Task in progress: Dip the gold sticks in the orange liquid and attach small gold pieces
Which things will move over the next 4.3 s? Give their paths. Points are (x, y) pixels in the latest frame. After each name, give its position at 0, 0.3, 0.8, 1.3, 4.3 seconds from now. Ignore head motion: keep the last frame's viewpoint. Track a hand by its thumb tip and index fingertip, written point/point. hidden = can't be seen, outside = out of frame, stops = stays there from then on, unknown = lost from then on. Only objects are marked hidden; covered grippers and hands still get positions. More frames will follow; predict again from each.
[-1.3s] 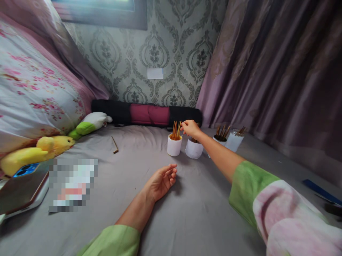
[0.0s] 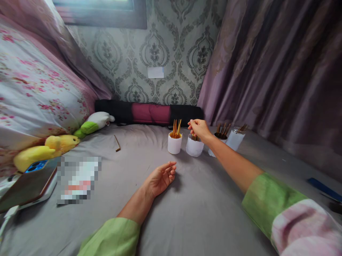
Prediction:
left hand: (172, 163)/(175, 163) (172, 163)/(175, 163) (172, 163)/(175, 163) (171, 163)/(174, 163) (121, 150)/(120, 148)
right hand: (190, 120)/(188, 125) (190, 125)/(188, 130) (181, 143)/(179, 148) (177, 152)/(175, 157) (177, 154)/(174, 159)

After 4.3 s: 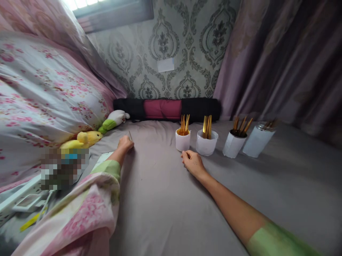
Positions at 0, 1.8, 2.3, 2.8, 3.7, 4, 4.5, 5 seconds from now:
thin gold stick: (131, 139) hidden (131, 136) (134, 136) (143, 142) (150, 144) (160, 147) (164, 146)

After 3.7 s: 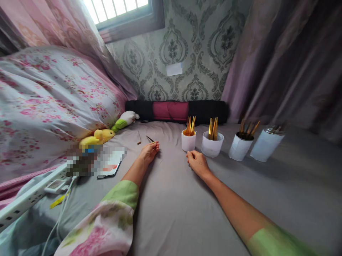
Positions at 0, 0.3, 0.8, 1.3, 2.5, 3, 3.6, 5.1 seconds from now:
thin gold stick: (151, 140) (158, 142) (167, 143) (171, 142) (184, 148) (188, 150) (188, 152) (189, 149)
left hand: (157, 144)/(158, 142) (164, 146)/(166, 145) (175, 151)/(176, 150) (180, 158)/(182, 155) (181, 164)/(184, 165) (181, 167)/(184, 168) (182, 167)/(186, 169) (181, 163)/(184, 162)
right hand: (189, 152)/(186, 157) (188, 152)/(186, 157) (188, 152)/(186, 157) (188, 152)/(185, 157) (189, 149)/(184, 155) (187, 150)/(184, 154) (186, 151)/(184, 154) (193, 138)/(191, 142)

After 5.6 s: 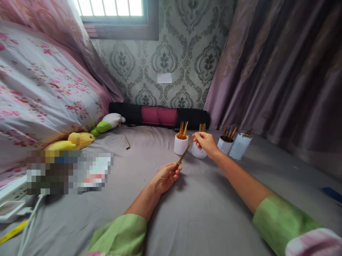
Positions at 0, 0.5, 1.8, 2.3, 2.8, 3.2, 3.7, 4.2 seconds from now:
thin gold stick: (186, 151) (187, 150) (197, 122) (191, 121) (186, 126) (184, 129) stops
right hand: (195, 133)/(193, 137) (198, 133)/(197, 137) (210, 102)/(208, 109) (197, 104)/(196, 109) (188, 111)/(188, 115) (185, 116)/(184, 120) (184, 122)/(182, 126) (186, 122)/(184, 123)

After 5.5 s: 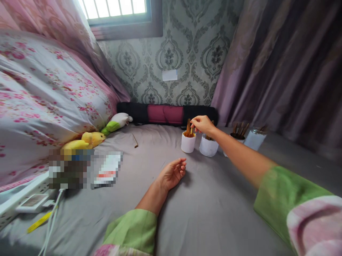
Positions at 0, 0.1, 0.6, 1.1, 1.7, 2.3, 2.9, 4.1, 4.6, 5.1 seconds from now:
left hand: (182, 160)/(185, 159) (182, 160)/(185, 159) (182, 160)/(184, 159) (182, 160)/(184, 159) (182, 160)/(184, 159) (175, 155)/(175, 154) (156, 147)/(156, 146) (137, 145)/(137, 145) (139, 147)/(139, 145) (139, 148)/(138, 145)
right hand: (191, 121)/(190, 123) (191, 122)/(190, 125) (195, 125)/(193, 131) (191, 143)/(191, 150) (190, 150)/(188, 157) stops

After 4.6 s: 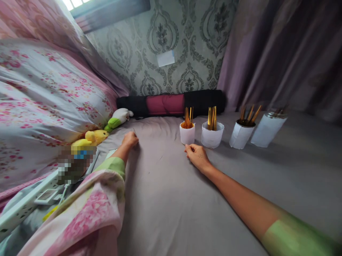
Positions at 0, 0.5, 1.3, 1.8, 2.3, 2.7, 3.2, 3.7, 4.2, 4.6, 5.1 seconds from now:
thin gold stick: (135, 134) (135, 136) (135, 133) (139, 134) (143, 135) (150, 136) (163, 139) (172, 143) (179, 141) (186, 144) (188, 148)
left hand: (138, 142)/(138, 140) (138, 143)/(137, 141) (138, 139)/(137, 136) (141, 136)/(141, 134) (147, 138)/(147, 135) (157, 142)/(157, 138) (172, 150)/(173, 145) (181, 158)/(182, 152) (187, 162)/(189, 156) (191, 166)/(193, 159) (195, 170)/(199, 164)

